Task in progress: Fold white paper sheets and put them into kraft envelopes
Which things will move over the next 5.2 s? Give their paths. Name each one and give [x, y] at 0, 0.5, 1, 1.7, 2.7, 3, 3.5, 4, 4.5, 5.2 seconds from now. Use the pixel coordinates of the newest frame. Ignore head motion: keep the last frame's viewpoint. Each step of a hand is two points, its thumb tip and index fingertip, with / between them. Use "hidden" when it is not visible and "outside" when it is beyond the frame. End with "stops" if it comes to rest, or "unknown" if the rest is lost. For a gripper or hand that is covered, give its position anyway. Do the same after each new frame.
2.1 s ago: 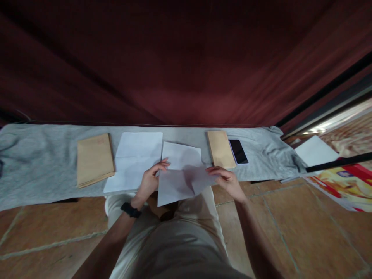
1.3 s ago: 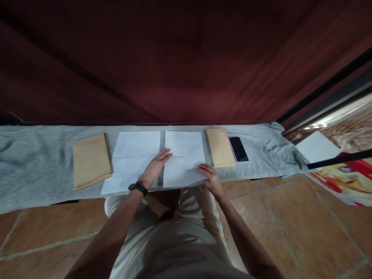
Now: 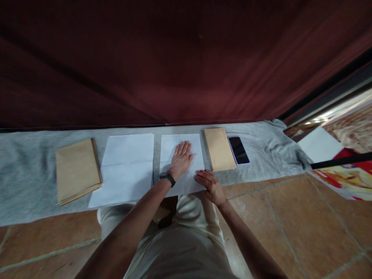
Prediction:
white paper sheet: [182, 164] [182, 163] [182, 164] [179, 163] [180, 160] [180, 159] [180, 157] stops
left hand: [192, 155]/[190, 144] [182, 147]/[176, 137] [168, 200]/[174, 182] [161, 181]/[160, 184] [161, 171]/[156, 163] [161, 167]/[157, 159] [161, 162]/[157, 154] [162, 159]/[160, 153] [162, 156]/[161, 151] [161, 152]/[161, 148]
right hand: [205, 191]/[194, 179] [204, 190]/[194, 178] [203, 185]/[197, 179] [203, 176]/[202, 179] [200, 166]/[202, 166] [200, 163]/[201, 163] [200, 158]/[201, 158] [199, 155]/[202, 156] [199, 153]/[201, 154] [198, 149]/[202, 150]

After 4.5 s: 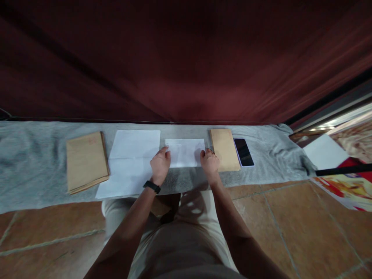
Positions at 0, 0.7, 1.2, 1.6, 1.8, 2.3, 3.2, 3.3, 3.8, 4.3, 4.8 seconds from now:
left hand: [168, 153]/[167, 148] [168, 149]/[167, 145] [169, 149]/[168, 146] [169, 149]/[168, 146] [169, 149]/[168, 146] [168, 149]/[167, 146] [185, 157]/[184, 147] [184, 158]/[183, 147] [183, 158]/[182, 147] [191, 157]/[191, 148] [187, 152]/[184, 143]
right hand: [204, 152]/[206, 153] [204, 148]/[207, 150] [203, 148]/[209, 148] [202, 153]/[206, 149] [193, 156]/[195, 147] [190, 159]/[191, 150] [192, 159]/[192, 150] [190, 157]/[191, 148] [183, 154]/[182, 146] [193, 159]/[190, 149] [193, 158]/[191, 149]

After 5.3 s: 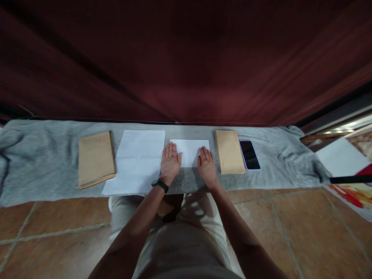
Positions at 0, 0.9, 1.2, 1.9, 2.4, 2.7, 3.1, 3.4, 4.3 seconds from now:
left hand: [180, 154]/[175, 144] [189, 161]/[187, 150] [182, 160]/[178, 149] [188, 165]/[187, 154] [190, 166]/[193, 155] [191, 165]/[192, 155] [194, 159]/[195, 149] [190, 155]/[190, 144] [186, 154]/[187, 144]
right hand: [200, 158]/[200, 149] [194, 154]/[195, 145] [200, 156]/[202, 147] [200, 164]/[200, 154] [196, 159]/[193, 151] [194, 159]/[193, 150] [197, 160]/[195, 150] [196, 159]/[195, 150] [186, 151]/[186, 144]

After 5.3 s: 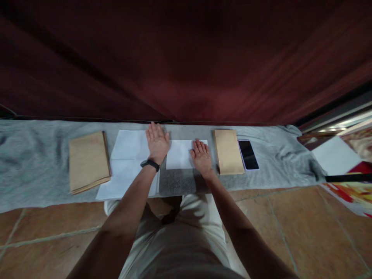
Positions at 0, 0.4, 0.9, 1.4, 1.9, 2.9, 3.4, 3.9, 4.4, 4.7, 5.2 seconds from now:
left hand: [170, 136]/[163, 127] [188, 162]/[188, 151] [188, 167]/[188, 155] [189, 170]/[191, 159] [187, 161]/[185, 150] [192, 184]/[191, 173] [193, 184]/[193, 171] [192, 165]/[194, 153] [193, 162]/[193, 151] [191, 162]/[190, 151] [189, 162]/[187, 151]
right hand: [192, 151]/[193, 142] [191, 151]/[194, 142] [197, 157]/[198, 147] [195, 171]/[194, 160] [198, 176]/[200, 163] [187, 167]/[185, 159] [189, 153]/[188, 145] [195, 159]/[194, 150] [198, 162]/[199, 151] [201, 166]/[204, 155] [201, 173]/[208, 161]

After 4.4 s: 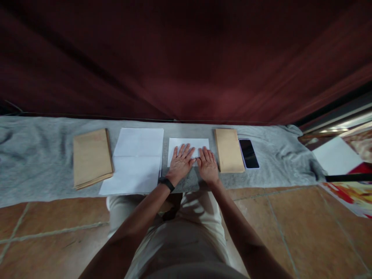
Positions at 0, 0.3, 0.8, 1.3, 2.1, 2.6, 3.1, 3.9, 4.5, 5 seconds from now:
white paper sheet: [189, 152] [189, 152] [189, 152] [189, 152] [189, 152] [189, 152] [189, 154] [188, 152] [193, 156] [190, 162]
left hand: [194, 160]/[194, 149] [192, 160]/[191, 149] [190, 160]/[188, 149] [189, 161]/[189, 151] [180, 160]/[179, 149] [176, 156]/[168, 144] [176, 161]/[172, 150] [165, 157]/[170, 157] [180, 165]/[176, 154] [172, 164]/[172, 151]
right hand: [199, 160]/[200, 150] [202, 164]/[205, 153] [202, 171]/[209, 159] [194, 171]/[195, 160] [194, 172]/[194, 161] [194, 172]/[195, 161] [190, 169]/[189, 158] [194, 168]/[188, 156] [201, 165]/[197, 163] [196, 177]/[189, 177]

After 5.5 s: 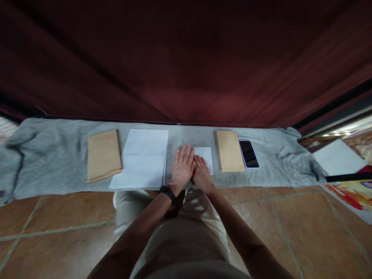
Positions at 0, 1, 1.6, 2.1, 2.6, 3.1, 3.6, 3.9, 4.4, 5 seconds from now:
left hand: [191, 163]/[192, 149] [195, 167]/[196, 156] [194, 168]/[196, 158] [196, 168]/[196, 157] [190, 164]/[186, 152] [189, 161]/[190, 151] [184, 160]/[180, 149] [185, 167]/[181, 154] [183, 177]/[187, 168] [175, 173]/[180, 163]
right hand: [192, 169]/[189, 159] [203, 166]/[203, 156] [193, 159]/[193, 151] [198, 162]/[200, 152] [201, 167]/[204, 156] [192, 159]/[193, 151] [198, 159]/[201, 150] [200, 161]/[205, 151] [200, 152]/[199, 147] [206, 155]/[205, 159]

